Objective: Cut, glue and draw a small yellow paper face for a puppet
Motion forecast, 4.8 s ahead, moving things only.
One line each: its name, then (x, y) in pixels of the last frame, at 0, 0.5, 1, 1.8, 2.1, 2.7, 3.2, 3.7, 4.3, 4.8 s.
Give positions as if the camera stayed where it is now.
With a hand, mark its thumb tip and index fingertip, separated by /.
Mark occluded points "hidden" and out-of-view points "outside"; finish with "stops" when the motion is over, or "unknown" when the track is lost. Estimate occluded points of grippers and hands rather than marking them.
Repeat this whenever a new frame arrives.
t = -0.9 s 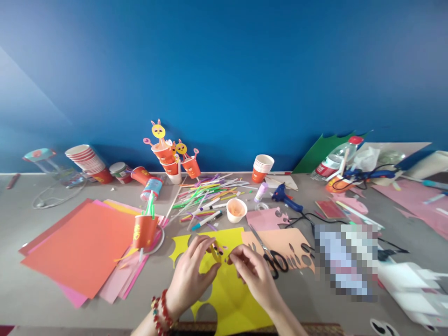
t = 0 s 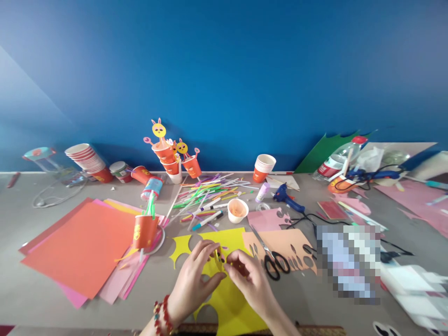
round yellow paper face: (218, 259) (211, 252) (200, 250) (205, 251) (200, 262) (205, 277) (210, 241) (218, 242) (228, 267) (229, 260)
purple and white glue stick: (262, 193) (262, 193) (262, 193) (262, 192) (242, 217) (241, 250) (251, 241) (251, 250) (268, 263) (252, 258)
purple glue stick cap: (265, 188) (265, 188) (265, 188) (264, 188) (234, 214) (221, 220) (212, 224) (209, 226) (206, 229) (206, 229)
left hand: (220, 269)/(222, 247) (206, 254)/(213, 239) (198, 255)/(205, 238) (209, 248)/(217, 244) (216, 259)/(227, 256) (209, 277)/(207, 287) (217, 238)/(217, 240) (217, 240)/(222, 250) (221, 268)/(232, 255) (232, 262)/(240, 264)
right hand: (224, 263)/(228, 271) (237, 239)/(236, 242) (215, 215)/(215, 220) (260, 191)/(263, 191) (241, 220)/(237, 219) (239, 256)/(239, 251) (245, 240)/(238, 234) (249, 254)/(246, 241) (270, 276)/(264, 251) (243, 260)/(243, 248)

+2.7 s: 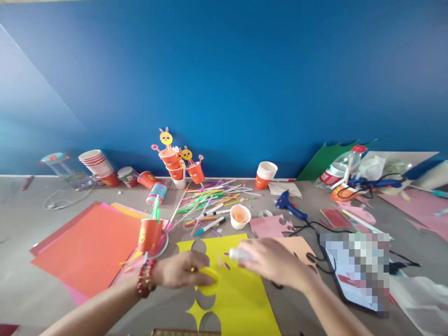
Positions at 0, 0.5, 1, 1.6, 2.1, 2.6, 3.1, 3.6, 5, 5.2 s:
round yellow paper face: (208, 280) (212, 245) (221, 246) (231, 270) (231, 264) stops
purple and white glue stick: (244, 255) (253, 246) (253, 255) (270, 267) (254, 262) (255, 284) (254, 284) (256, 276) (252, 273) (253, 266)
purple glue stick cap: (223, 224) (214, 228) (212, 230) (209, 233) stops
left hand: (212, 280)/(209, 290) (219, 242)/(219, 245) (219, 244)/(225, 254) (223, 271)/(235, 258) (234, 265)/(243, 268) (230, 264)/(238, 255) (232, 270)/(244, 260) (234, 273)/(246, 263) (231, 273)/(242, 257) (231, 274)/(241, 257)
right hand: (241, 260)/(242, 255) (247, 244)/(240, 239) (251, 258)/(248, 246) (271, 279)/(266, 254) (245, 264)/(245, 252) (247, 277)/(245, 268) (243, 277)/(241, 271) (245, 271)/(243, 269) (243, 265)/(242, 266) (244, 264)/(242, 265)

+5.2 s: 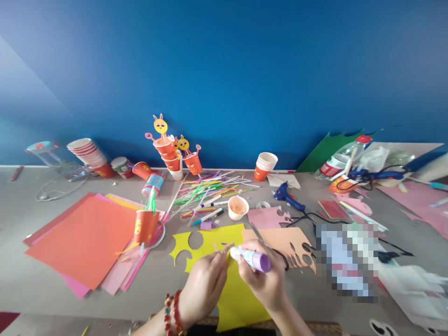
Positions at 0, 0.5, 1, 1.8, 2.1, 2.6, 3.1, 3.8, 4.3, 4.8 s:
round yellow paper face: (228, 255) (227, 254) (229, 255) (228, 255) (226, 256) (229, 257) (229, 256) (209, 244) (204, 225) (201, 223)
purple and white glue stick: (251, 259) (248, 261) (253, 258) (250, 264) (246, 272) (253, 262) (253, 257) (264, 241) (231, 236) (225, 227)
left hand: (227, 265)/(238, 248) (227, 264)/(238, 246) (225, 265)/(237, 244) (227, 267)/(239, 251) (228, 267)/(239, 250) (228, 268)/(240, 253) (225, 269)/(237, 250) (202, 249)/(208, 240) (199, 223)/(204, 223) (197, 221)/(200, 223)
right hand: (241, 256)/(239, 257) (240, 255)/(239, 256) (242, 251)/(242, 255) (240, 258)/(238, 260) (237, 263)/(236, 264) (242, 256)/(241, 258) (243, 254)/(243, 258) (261, 239)/(256, 235) (232, 237)/(227, 230) (225, 232)/(222, 223)

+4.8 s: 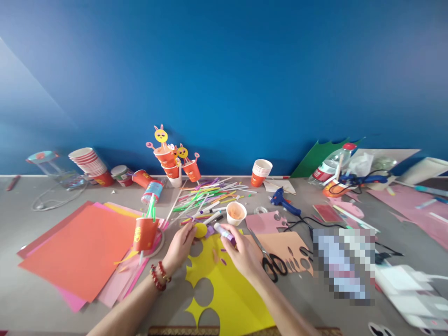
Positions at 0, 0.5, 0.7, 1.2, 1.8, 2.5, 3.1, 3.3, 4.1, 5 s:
round yellow paper face: (200, 230) (200, 231) (200, 231) (200, 232) (187, 225) (204, 234) (209, 239) (210, 240) (219, 256) (211, 242)
purple and white glue stick: (224, 232) (220, 237) (220, 238) (219, 239) (252, 240) (251, 201) stops
purple glue stick cap: (211, 230) (210, 232) (210, 234) (211, 237) (243, 220) (253, 196) stops
left hand: (197, 227)/(199, 229) (198, 228)/(200, 233) (199, 228)/(200, 233) (198, 230)/(199, 235) (182, 224)/(189, 227) (200, 230)/(205, 236) (207, 236)/(210, 240) (207, 238)/(209, 242) (212, 254)/(212, 251) (207, 239)/(204, 240)
right hand: (224, 237)/(221, 229) (219, 240)/(216, 234) (220, 241)/(217, 237) (217, 239)/(213, 235) (255, 243)/(244, 239) (248, 209)/(251, 208) (239, 240)/(234, 240) (222, 247)/(220, 246) (216, 249)/(218, 253) (231, 250)/(226, 250)

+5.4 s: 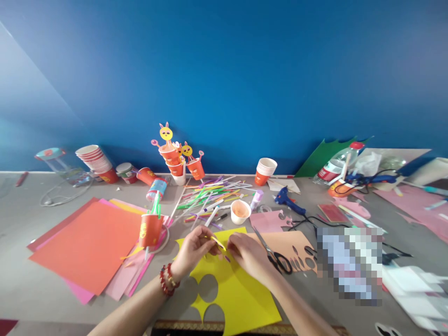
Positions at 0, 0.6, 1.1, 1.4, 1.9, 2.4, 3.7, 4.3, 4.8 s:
round yellow paper face: (218, 243) (214, 247) (218, 254) (219, 253) (220, 253) (220, 254) (215, 245) stops
small pink paper ear: (227, 247) (230, 248) (233, 257) (229, 241) (225, 240) (223, 240) (215, 232) stops
small pink paper ear: (227, 259) (227, 259) (227, 259) hidden hidden hidden (225, 254) (231, 241) (226, 236)
left hand: (217, 239)/(213, 239) (209, 252)/(214, 254) (211, 253)/(216, 254) (217, 249)/(213, 249) (220, 248)/(214, 247) (220, 248)/(215, 248) (215, 238)/(208, 241) (216, 238)/(209, 241) (217, 241)/(210, 243)
right hand: (235, 248)/(231, 251) (239, 251)/(232, 254) (238, 258)/(234, 263) (233, 240)/(230, 241) (229, 239)/(224, 237) (227, 241)/(222, 239) (231, 256)/(227, 256) (233, 240)/(232, 241) (228, 233)/(228, 234)

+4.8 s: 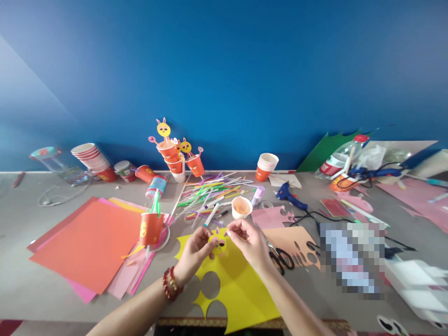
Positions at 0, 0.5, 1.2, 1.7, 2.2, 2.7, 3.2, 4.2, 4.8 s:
right hand: (229, 230)/(229, 231) (228, 232)/(227, 231) (227, 233)/(226, 232) (227, 233)/(225, 232) (228, 232)/(226, 230) (225, 236)/(224, 226) (226, 238)/(225, 225) (225, 236)/(229, 240) (227, 235)/(230, 241)

